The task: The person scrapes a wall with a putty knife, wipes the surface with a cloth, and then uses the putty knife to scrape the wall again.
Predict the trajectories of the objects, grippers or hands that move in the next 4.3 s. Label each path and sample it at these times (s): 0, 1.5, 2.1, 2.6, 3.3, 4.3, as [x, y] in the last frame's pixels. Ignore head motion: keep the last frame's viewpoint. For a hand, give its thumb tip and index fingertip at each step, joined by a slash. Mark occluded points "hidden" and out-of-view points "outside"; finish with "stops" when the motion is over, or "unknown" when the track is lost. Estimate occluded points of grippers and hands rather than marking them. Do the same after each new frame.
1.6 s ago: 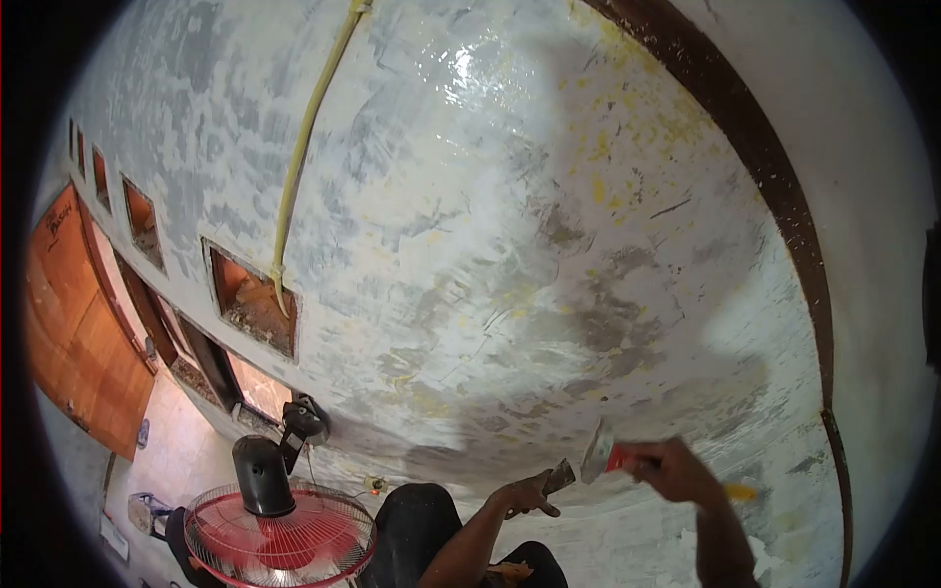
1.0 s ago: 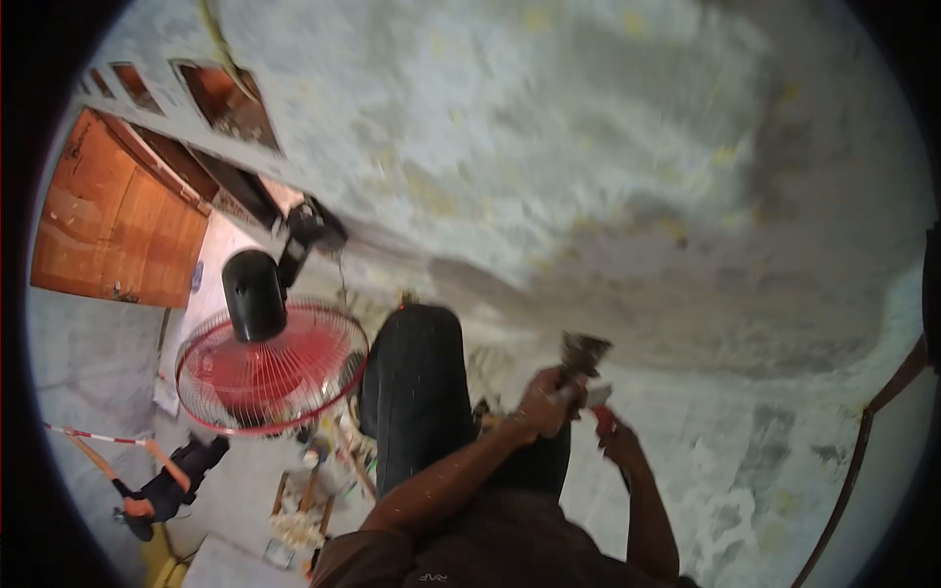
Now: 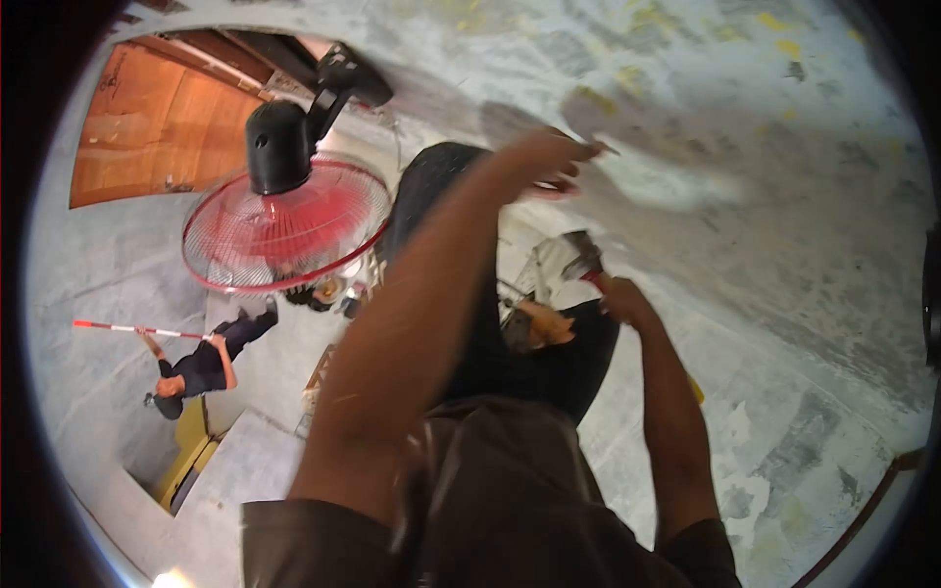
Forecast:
long scraper with red head and black-and-yellow handle: [629, 312] [532, 298] [506, 286] [503, 284] [509, 283] [513, 282]
putty knife with wooden handle: [582, 250] [500, 286] [473, 273] [471, 273] [472, 271] [478, 267]
left hand: [596, 146]/[581, 160] [570, 320]/[549, 309] [442, 273]/[411, 286] [470, 285]/[434, 295] [458, 288]/[436, 295] [407, 341]/[379, 351]
right hand: [604, 302]/[602, 290] [521, 310]/[523, 292] [507, 300]/[509, 277] stops

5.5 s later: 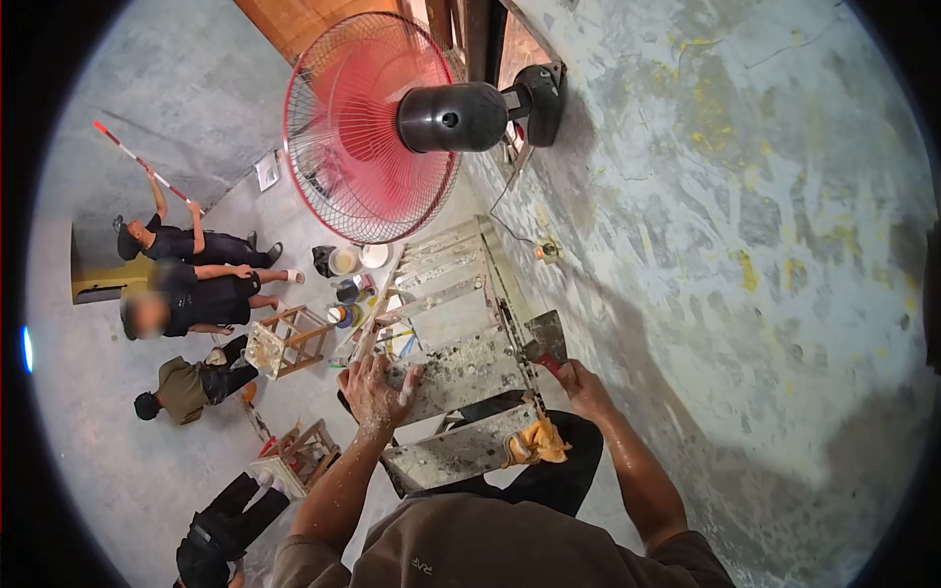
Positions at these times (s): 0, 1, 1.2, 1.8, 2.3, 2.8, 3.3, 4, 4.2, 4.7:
long scraper with red head and black-and-yellow handle: [570, 382] [376, 456] [372, 463] [369, 444] [372, 445] [368, 453] [356, 468] [327, 489] stops
putty knife with wooden handle: [551, 344] [369, 412] [414, 442] [406, 496] stops
yellow-orange cloth: [537, 442] [537, 442] [537, 442] [544, 447] [562, 446] [502, 416] [510, 437] [532, 451] [566, 422] [774, 512]
left hand: [417, 372]/[386, 363] [402, 450]/[379, 430] [395, 451]/[367, 422] [383, 434]/[359, 411] [389, 429]/[366, 410] [396, 438]/[362, 414] [381, 434]/[346, 417] [489, 435]/[512, 409] [569, 455]/[597, 419] [578, 400]/[566, 367]
right hand: [556, 376]/[565, 363] [387, 401]/[401, 393] [418, 420]/[441, 411] [487, 476]/[497, 449] [601, 445]/[594, 442] [519, 452]/[526, 428] [511, 485]/[531, 481] [597, 524]/[583, 450] [601, 474]/[545, 425] outside/[836, 547]

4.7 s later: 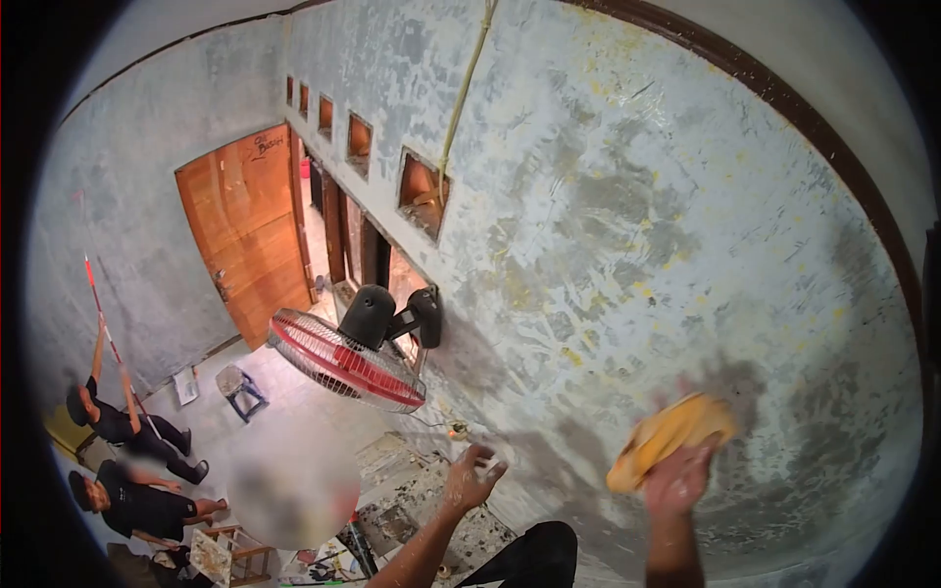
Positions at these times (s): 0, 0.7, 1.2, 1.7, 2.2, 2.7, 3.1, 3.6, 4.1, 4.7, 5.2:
yellow-orange cloth: [669, 438] [603, 151] [666, 92] [603, 60] [759, 198] [595, 57] [670, 457] [586, 481] [515, 493] [498, 496] [535, 488]
left hand: [504, 466]/[489, 454] [469, 486]/[452, 470] [470, 483]/[451, 462] [467, 482]/[448, 461] [470, 484]/[452, 463] stops
right hand: [715, 449]/[703, 396] [607, 165]/[616, 111] [688, 106]/[689, 103] [609, 68]/[621, 54] [773, 203]/[778, 169] [627, 63]/[637, 61] [673, 462]/[672, 451] [400, 261]/[411, 254] [521, 500]/[526, 491] [500, 501]/[506, 502] [540, 496]/[537, 483]

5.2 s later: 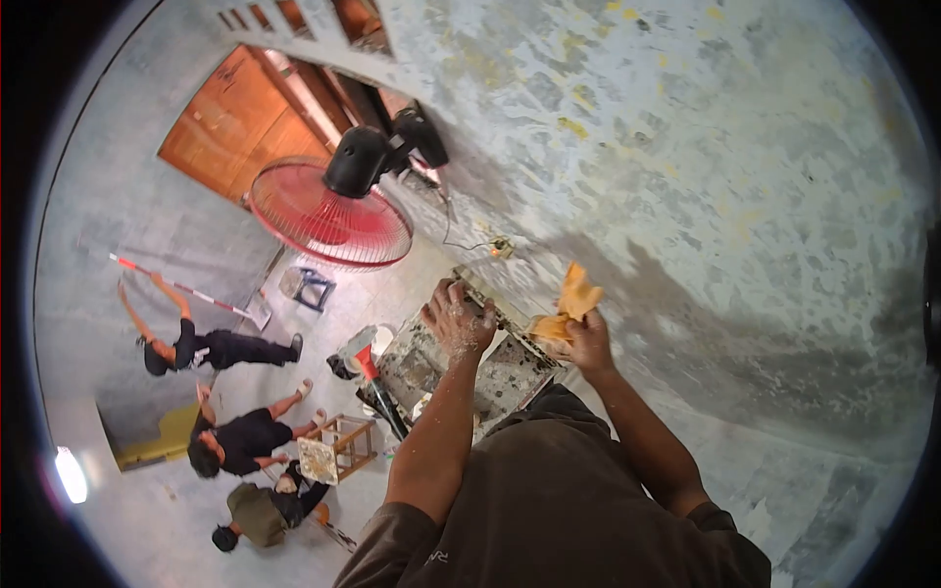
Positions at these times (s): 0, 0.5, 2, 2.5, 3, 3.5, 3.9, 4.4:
yellow-orange cloth: [568, 306] [570, 273] [589, 271] [499, 190] [589, 258] [525, 242] [571, 249] [568, 217]
left hand: [486, 303]/[462, 284] [542, 326]/[569, 280] [637, 290]/[641, 278] [519, 192]/[524, 191] [558, 254]/[555, 246] [584, 273]/[579, 260] [554, 224]/[561, 233] [537, 274]/[532, 212]
right hand: [568, 317]/[563, 301] [575, 280]/[577, 280] [644, 233]/[576, 198] [665, 248]/[602, 215] [532, 267]/[532, 233] [516, 290]/[501, 265] [582, 255]/[555, 211] [568, 188]/[542, 179]

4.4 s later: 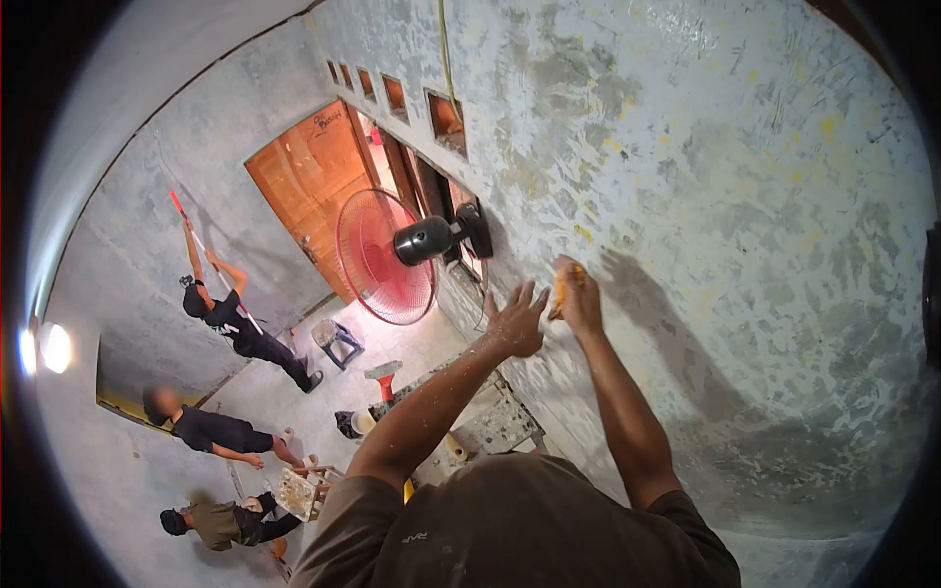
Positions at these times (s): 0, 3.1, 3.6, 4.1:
yellow-orange cloth: [563, 290] hidden outside outside

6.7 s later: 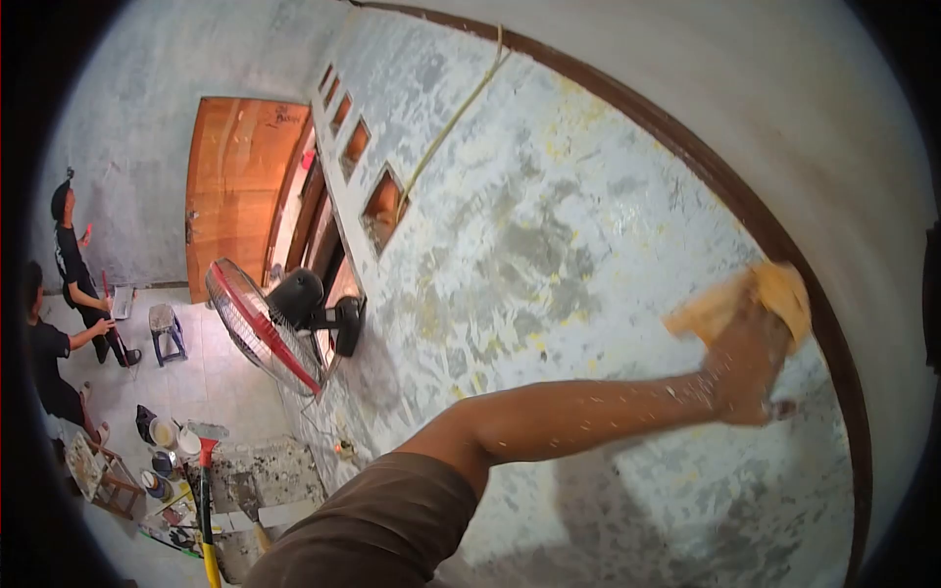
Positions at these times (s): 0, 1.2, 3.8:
yellow-orange cloth: [750, 303] [563, 162] hidden
left hand: [786, 406]/[788, 317] [609, 181]/[592, 160] unknown

